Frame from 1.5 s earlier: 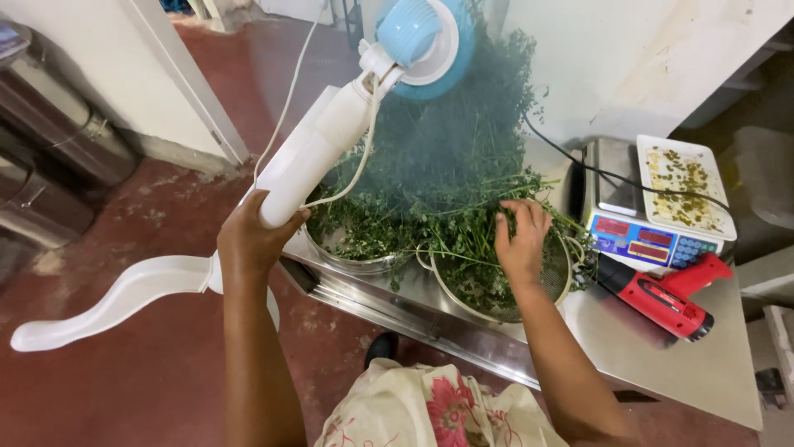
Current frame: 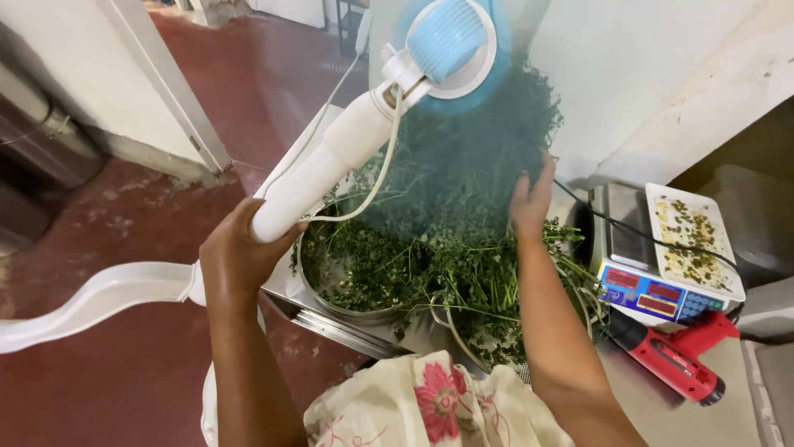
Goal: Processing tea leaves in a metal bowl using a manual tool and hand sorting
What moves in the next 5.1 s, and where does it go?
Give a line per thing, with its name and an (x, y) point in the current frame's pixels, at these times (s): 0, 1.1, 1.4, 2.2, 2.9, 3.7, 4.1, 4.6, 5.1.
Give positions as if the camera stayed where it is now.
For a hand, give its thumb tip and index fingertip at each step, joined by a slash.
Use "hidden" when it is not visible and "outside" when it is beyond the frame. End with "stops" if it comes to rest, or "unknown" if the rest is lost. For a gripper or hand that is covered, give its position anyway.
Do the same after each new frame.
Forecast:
white and blue pedestal fan: (310, 180) (323, 165) (319, 165) (327, 163) (312, 154) (323, 168) (324, 165) (357, 145) (371, 136)
bunch of green leafy branches: (459, 217) (464, 206) (470, 210) (473, 209) (455, 200) (469, 212) (470, 211) (472, 203) (482, 204)
left hand: (306, 231)/(270, 207) (315, 208)/(285, 188) (308, 210)/(279, 189) (319, 204)/(285, 185) (310, 197)/(272, 178) (318, 209)/(284, 188) (319, 207)/(285, 187) (349, 182)/(322, 159) (361, 175)/(337, 152)
right hand: (523, 172)/(544, 148) (519, 170)/(550, 144) (517, 168)/(549, 142) (518, 166)/(552, 143) (465, 156)/(485, 105) (538, 149)/(548, 131) (530, 143)/(568, 126) (541, 139)/(553, 127) (547, 149)/(571, 130)

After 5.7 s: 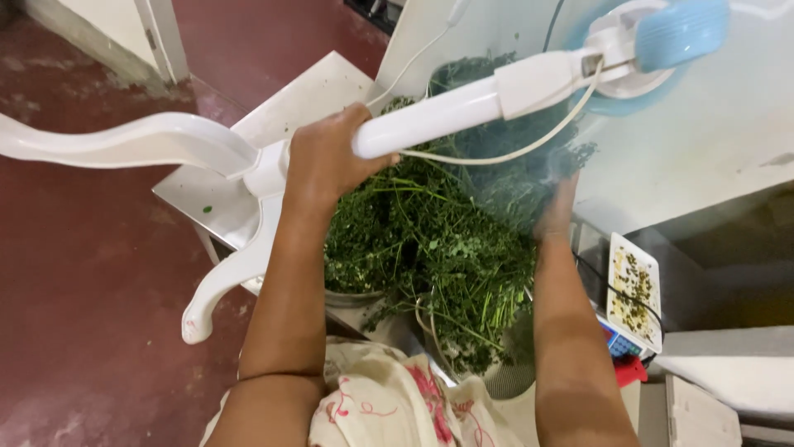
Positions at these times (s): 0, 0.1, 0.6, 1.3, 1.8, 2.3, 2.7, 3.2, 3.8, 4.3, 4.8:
white and blue pedestal fan: (416, 123) (419, 124) (426, 100) (398, 58) (380, 29) (394, 20) (410, 35) (404, 20) (404, 23) (404, 22) (412, 21)
bunch of green leafy branches: (469, 217) (467, 218) (461, 202) (458, 195) (453, 195) (456, 202) stops
left hand: (395, 161)/(371, 126) (396, 163)/(372, 126) (402, 142)/(382, 103) (375, 102)/(375, 58) (381, 79)/(385, 47) (369, 73)/(376, 57) (380, 86)/(386, 60) (375, 83)/(382, 50) (371, 80)/(378, 46) (365, 77)/(378, 60) (370, 75)/(383, 50)
right hand: (547, 180)/(570, 170) (547, 183)/(569, 172) (541, 173)/(559, 164) (547, 166)/(564, 149) (547, 170)/(564, 155) (541, 179)/(560, 168) (541, 180)/(562, 165) (537, 185)/(561, 173) (537, 186)/(563, 171) (541, 188)/(563, 176) (543, 186)/(558, 161)

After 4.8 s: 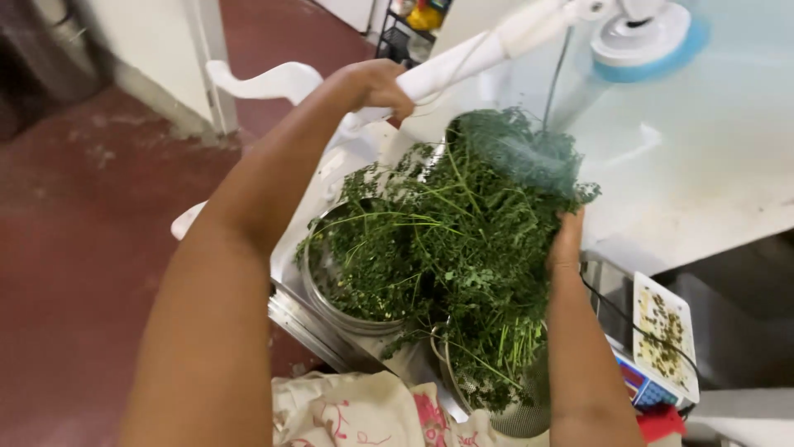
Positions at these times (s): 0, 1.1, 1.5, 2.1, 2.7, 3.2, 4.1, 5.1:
right hand: (560, 214)/(574, 191) (558, 216)/(575, 190) (561, 215)/(584, 199) (560, 216)/(581, 194) (561, 216)/(587, 205) (565, 216)/(585, 204) (556, 226)/(579, 206) (586, 224)/(590, 212)

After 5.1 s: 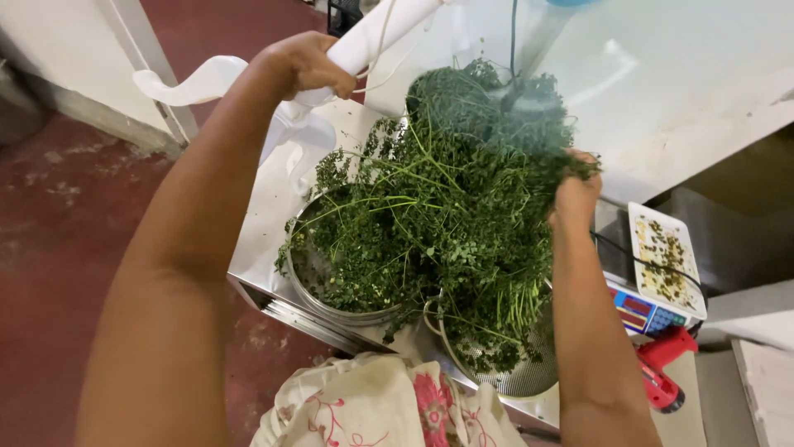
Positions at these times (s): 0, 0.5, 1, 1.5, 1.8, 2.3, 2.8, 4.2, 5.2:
white and blue pedestal fan: (360, 45) (363, 47) (361, 46) (360, 49) (364, 51) (330, 85) (362, 53) (332, 41) (371, 44)
bunch of green leafy branches: (471, 199) (495, 199) (483, 191) (511, 200) (501, 208) (497, 197) (495, 198) (483, 200) (478, 202)
left hand: (344, 95)/(353, 76) (346, 96)/(355, 80) (346, 94)/(354, 76) (345, 97)/(355, 75) (346, 98)/(355, 72) (345, 94)/(348, 89) (349, 99)/(360, 78) (329, 93)/(327, 66) (347, 99)/(353, 73)
right hand: (565, 168)/(568, 154) (624, 191)/(621, 178) (474, 221)/(515, 185) (565, 233)/(580, 229) (565, 228)/(585, 228) (571, 241)/(576, 250) (403, 238)/(389, 233) (471, 235)/(455, 192) (321, 112)/(347, 96)

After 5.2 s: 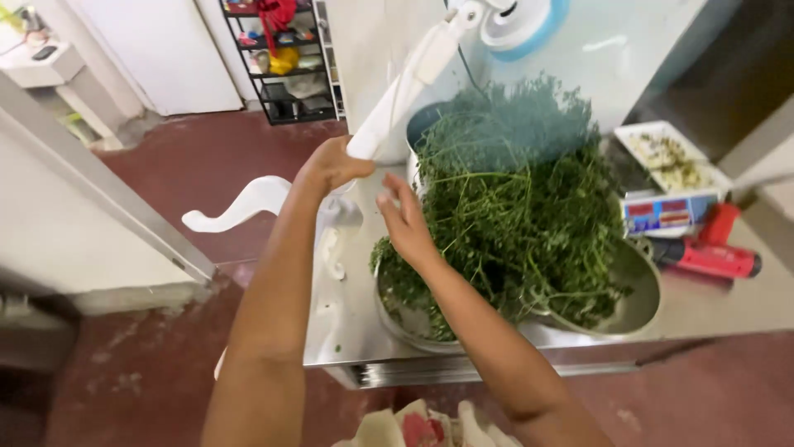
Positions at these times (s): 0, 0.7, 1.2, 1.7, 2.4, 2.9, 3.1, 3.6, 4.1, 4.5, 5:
white and blue pedestal fan: (375, 130) (369, 119) (354, 118) (365, 117) (341, 130) (335, 130) (341, 131) (352, 138) (362, 140) stops
left hand: (379, 179)/(368, 157) (365, 157)/(366, 148) (353, 155)/(361, 142) (360, 144)/(366, 134) (344, 153)/(351, 125) (338, 158)/(349, 145) (341, 166)/(350, 149) (350, 171)/(355, 167) (355, 171)/(364, 169) stops
right hand: (381, 200)/(387, 178) (334, 129)/(344, 121) (326, 129)/(335, 121) (324, 130)/(336, 123) (311, 135)/(318, 127) (310, 141)/(310, 137) (311, 149)/(312, 145) (318, 154)/(320, 149) (330, 148)/(333, 142) stops

